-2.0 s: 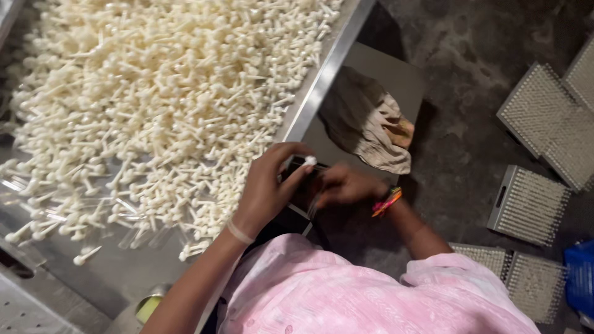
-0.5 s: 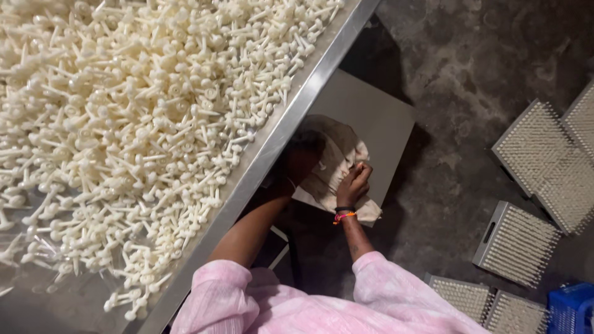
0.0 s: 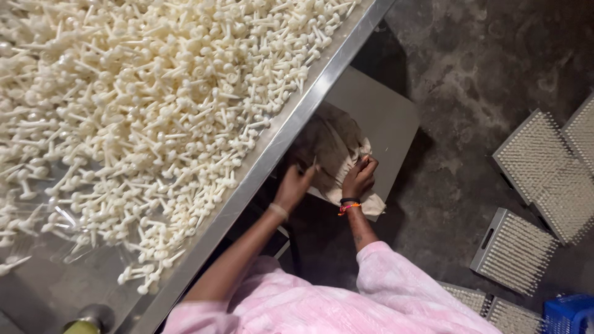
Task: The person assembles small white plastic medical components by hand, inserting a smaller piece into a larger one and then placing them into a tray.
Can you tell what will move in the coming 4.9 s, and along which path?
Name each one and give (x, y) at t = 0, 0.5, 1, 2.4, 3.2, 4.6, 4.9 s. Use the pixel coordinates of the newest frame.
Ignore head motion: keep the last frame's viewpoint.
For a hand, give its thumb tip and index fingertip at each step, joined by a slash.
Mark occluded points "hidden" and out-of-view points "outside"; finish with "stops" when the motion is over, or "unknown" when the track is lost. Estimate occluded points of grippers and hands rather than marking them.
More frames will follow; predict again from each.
stained beige cloth: (342, 158) (301, 185) hidden hidden hidden hidden hidden
white plastic spike: (316, 164) (170, 311) hidden outside hidden hidden hidden
left hand: (321, 168)/(307, 141) (186, 297)/(167, 258) outside outside outside outside outside
right hand: (365, 157)/(364, 159) (353, 154)/(356, 153) unknown

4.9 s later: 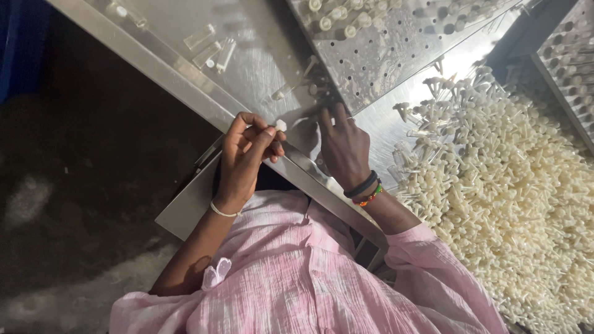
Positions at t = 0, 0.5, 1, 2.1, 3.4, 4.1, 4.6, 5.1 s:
white plastic spike: (280, 126) (287, 136) (277, 130) (326, 165) hidden hidden hidden hidden
handful of white plastic spikes: hidden hidden hidden hidden hidden hidden (470, 162) (418, 150)
left hand: (269, 130)/(266, 127) (280, 139)/(288, 130) (272, 136)/(280, 125) (314, 166)/(323, 159) (342, 181)/(355, 146) (435, 196)/(459, 172) (486, 171)/(481, 157) (424, 140)/(426, 143)
right hand: (330, 131)/(324, 110) (328, 134)/(325, 106) (320, 127)/(308, 97) (358, 168)/(362, 159) (365, 71)/(383, 45) (529, 178)/(529, 177) (518, 172)/(519, 170) (462, 160)/(468, 157)

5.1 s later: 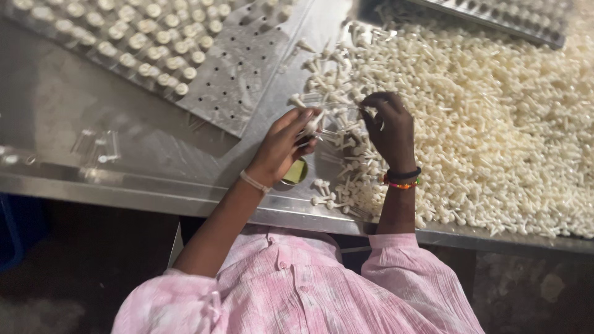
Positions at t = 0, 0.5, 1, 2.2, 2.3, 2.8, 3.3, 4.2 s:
handful of white plastic spikes: (312, 125) (240, 175) (248, 175) (238, 175) (244, 173) (248, 173) (242, 180) (234, 171)
left hand: (308, 115)/(318, 114) (227, 164)/(243, 153) (249, 172)/(259, 164) (238, 175)/(248, 165) (239, 173)/(249, 164) (253, 174)/(258, 163) (255, 179)/(258, 170) (234, 171)/(241, 155)
right hand: (363, 110)/(366, 104) (322, 132)/(327, 121) (290, 179)/(289, 168) (286, 14)/(278, 4) (311, 67)/(307, 59) (299, 167)/(291, 154) (281, 168)/(277, 160) unknown

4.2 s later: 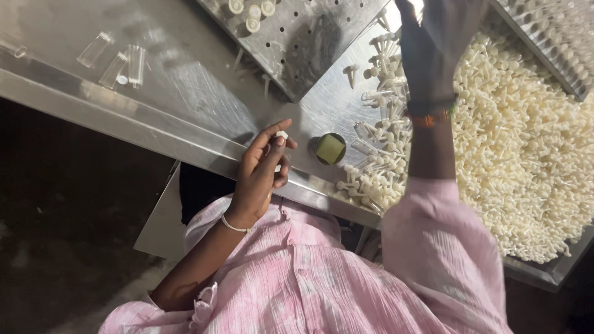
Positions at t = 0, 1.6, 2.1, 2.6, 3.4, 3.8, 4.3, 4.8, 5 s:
white plastic spike: hidden hidden (297, 142) (287, 134) (314, 147) (322, 154) hidden hidden hidden
left hand: (283, 142)/(290, 125) (303, 148)/(303, 133) (288, 138)/(289, 127) (293, 143)/(300, 129) (304, 151)/(313, 142) (311, 157)/(319, 149) (280, 144)/(285, 132) (292, 149)/(297, 144) (323, 146)/(326, 139)

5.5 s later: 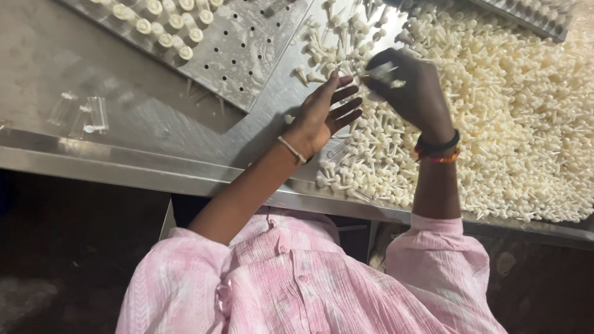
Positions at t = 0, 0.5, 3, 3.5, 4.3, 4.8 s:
handful of white plastic spikes: hidden (288, 119) (250, 168) (265, 178) (262, 186) (267, 176)
left hand: (336, 78)/(350, 81) (288, 103)/(292, 104) (242, 148)/(259, 140) (264, 154)/(277, 147) (279, 171)/(284, 160) (264, 158)/(278, 149)
right hand: (366, 85)/(371, 65) (325, 130)/(330, 117) (306, 0)/outside (339, 129)/(338, 115) (297, 166)/(295, 157) (309, 15)/(308, 8)

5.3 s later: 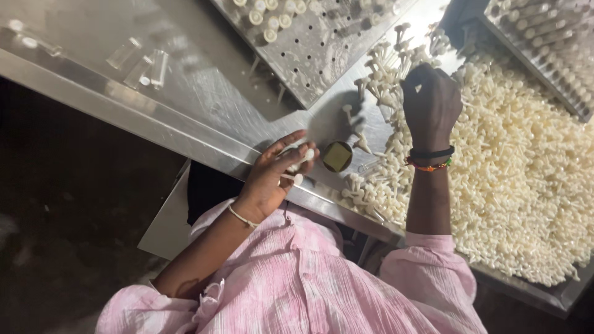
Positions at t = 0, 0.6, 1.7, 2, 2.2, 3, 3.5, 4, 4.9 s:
handful of white plastic spikes: (298, 164) (291, 174) (291, 157) (294, 150) (293, 153) (299, 154) (290, 156) (285, 154) (285, 140)
left hand: (301, 150)/(304, 135) (302, 150)/(312, 144) (292, 139)/(307, 133) (295, 139)/(298, 133) (294, 136)/(308, 134) (308, 147)/(316, 142) (314, 156)/(321, 149) (310, 152)/(316, 145) (298, 143)/(299, 137)
right hand: (413, 75)/(413, 78) (350, 162)/(355, 149) (374, 25)/(377, 10) unknown

